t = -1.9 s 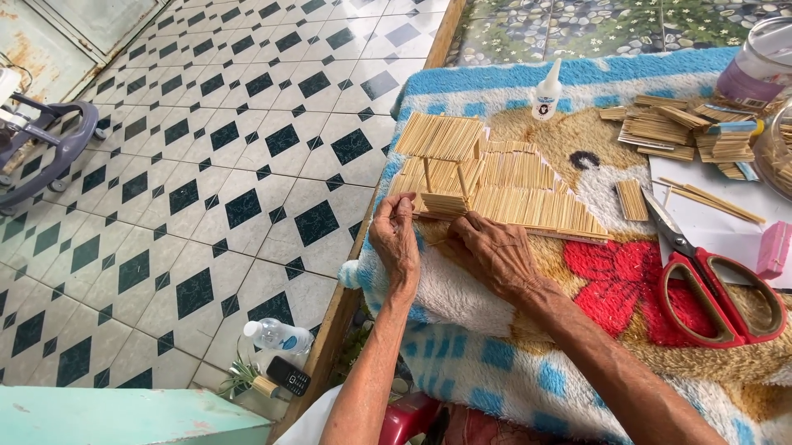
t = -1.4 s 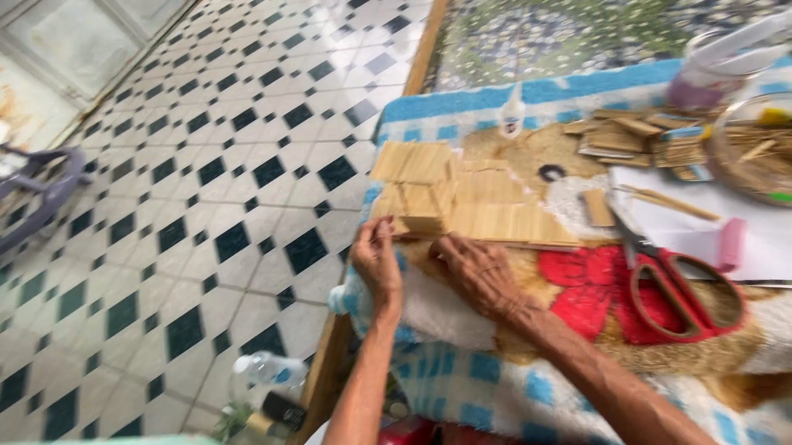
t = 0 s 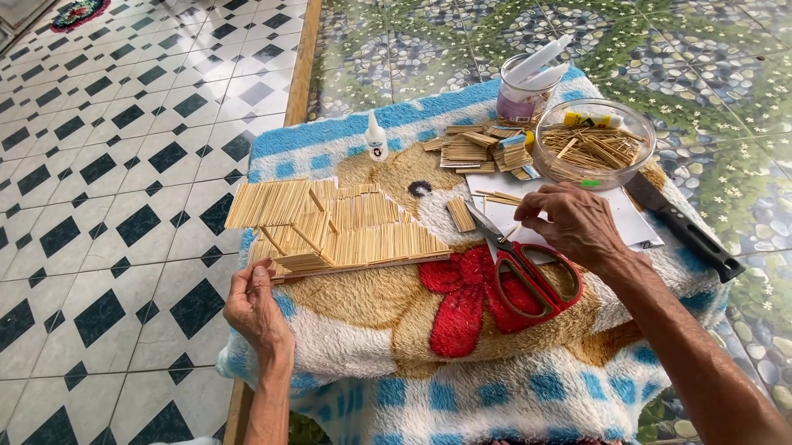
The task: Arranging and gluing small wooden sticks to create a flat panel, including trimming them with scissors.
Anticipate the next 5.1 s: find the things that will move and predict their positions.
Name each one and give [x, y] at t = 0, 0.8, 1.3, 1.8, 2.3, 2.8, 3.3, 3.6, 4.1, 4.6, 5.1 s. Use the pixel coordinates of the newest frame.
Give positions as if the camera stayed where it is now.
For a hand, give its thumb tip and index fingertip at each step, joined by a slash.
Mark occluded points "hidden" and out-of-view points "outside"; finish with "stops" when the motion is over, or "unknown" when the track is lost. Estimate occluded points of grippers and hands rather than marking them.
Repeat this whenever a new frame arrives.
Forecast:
left hand: [260, 269]/[266, 263] [260, 270]/[267, 263] [252, 263]/[263, 260] [266, 262]/[266, 261] [276, 263]/[271, 263] [280, 263]/[271, 266] [280, 263]/[273, 265] [280, 263]/[272, 266] [278, 263]/[271, 266] [278, 264]/[272, 264] [241, 270]/[259, 266]
right hand: [523, 221]/[521, 220] [525, 215]/[532, 221] [455, 266]/[447, 262] [355, 288]/[353, 288] [337, 277]/[326, 266] [334, 279]/[327, 268] [332, 280]/[324, 267] [332, 280]/[325, 268] [333, 281]/[325, 266] [334, 281]/[327, 266] [338, 282]/[332, 280]

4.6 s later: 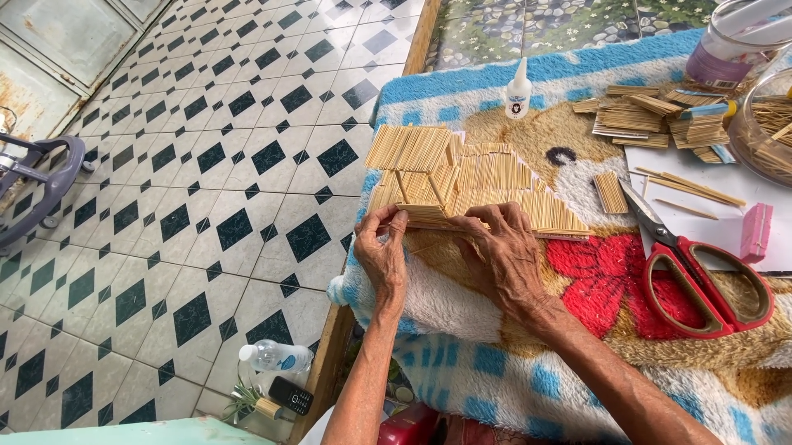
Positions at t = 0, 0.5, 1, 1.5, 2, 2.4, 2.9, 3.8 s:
left hand: [405, 211]/[397, 210] [374, 210]/[389, 209] [365, 214]/[382, 212] [355, 220]/[361, 215] [356, 219]/[365, 214] [360, 224]/[364, 213] [361, 224]/[366, 214] [371, 221]/[372, 219]
right hand: [459, 239]/[455, 222] [463, 240]/[458, 238] [457, 249]/[462, 254] [451, 263]/[467, 274] [445, 271]/[466, 278] [443, 262]/[469, 279] stops

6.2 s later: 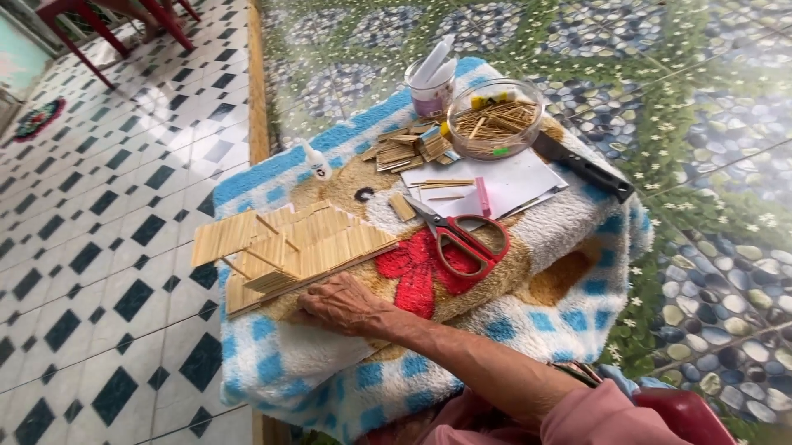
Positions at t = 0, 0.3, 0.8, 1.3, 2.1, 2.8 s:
left hand: [139, 423]/outside [227, 382]/[250, 430] [201, 303]/[204, 299] [226, 295]/[222, 294] [230, 294]/[228, 297] [233, 297]/[234, 296]
right hand: [306, 318]/[311, 313] [299, 314]/[315, 312] [298, 326]/[308, 320] [293, 325]/[302, 319] stops

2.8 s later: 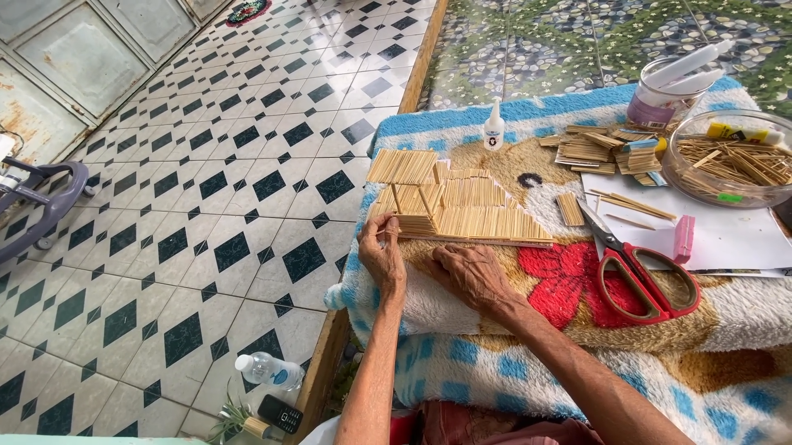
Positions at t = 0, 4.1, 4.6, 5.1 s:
left hand: [395, 218]/[394, 217] [395, 207]/[393, 204] [377, 213]/[386, 213] [371, 216]/[382, 214]

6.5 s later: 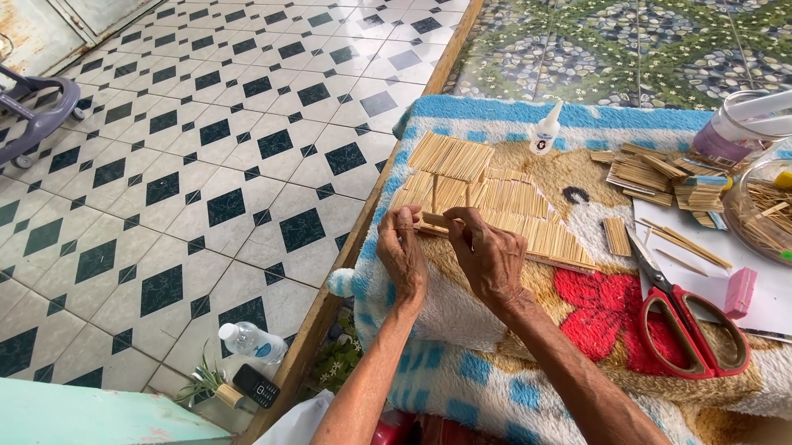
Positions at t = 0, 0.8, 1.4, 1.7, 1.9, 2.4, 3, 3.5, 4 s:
wooden stick house model: [489, 201] [489, 201] [489, 201] [487, 199] [483, 197] [488, 197] [480, 197] [474, 199] [470, 196]
small square stick panel: [436, 221] [479, 279] stops
left hand: [401, 208]/[420, 210] [405, 212]/[421, 210] [403, 211]/[407, 203] [391, 214]/[394, 202] [390, 216]/[392, 203] [396, 218]/[395, 205] [381, 225]/[383, 209] [386, 223]/[394, 213] [400, 156]/[408, 156]
right hand: [450, 223]/[449, 219] [497, 310]/[490, 301] [585, 273]/[581, 267] [575, 261]/[579, 254] [578, 255]/[581, 250] [596, 251]/[597, 255] [587, 244]/[590, 238] [588, 210]/[592, 203] [562, 231]/[563, 211]

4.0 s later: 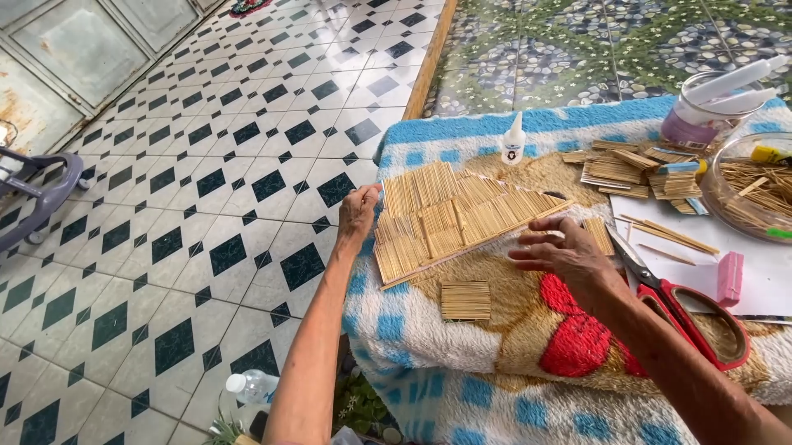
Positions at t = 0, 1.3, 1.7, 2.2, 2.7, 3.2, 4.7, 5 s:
wooden stick house model: [452, 216] [421, 234] [417, 237] [427, 240] [458, 238] [482, 231] [486, 225] [486, 225]
small square stick panel: [465, 300] [465, 300] [465, 300] [465, 300] [465, 300] [465, 300] [503, 319] [504, 316]
left hand: [373, 190]/[382, 188] [340, 236]/[345, 233] [344, 266]/[348, 260] [357, 285]/[358, 276] [390, 298]/[388, 293] [429, 306]/[425, 302] [471, 294]/[478, 287] [475, 294]/[476, 287]
right hand: [528, 248]/[529, 227] [483, 232]/[476, 214] [480, 217]/[475, 204] [504, 240]/[500, 225] [720, 314]/[718, 306] [668, 341]/[703, 322] [526, 362]/[505, 316] [510, 355]/[494, 330]

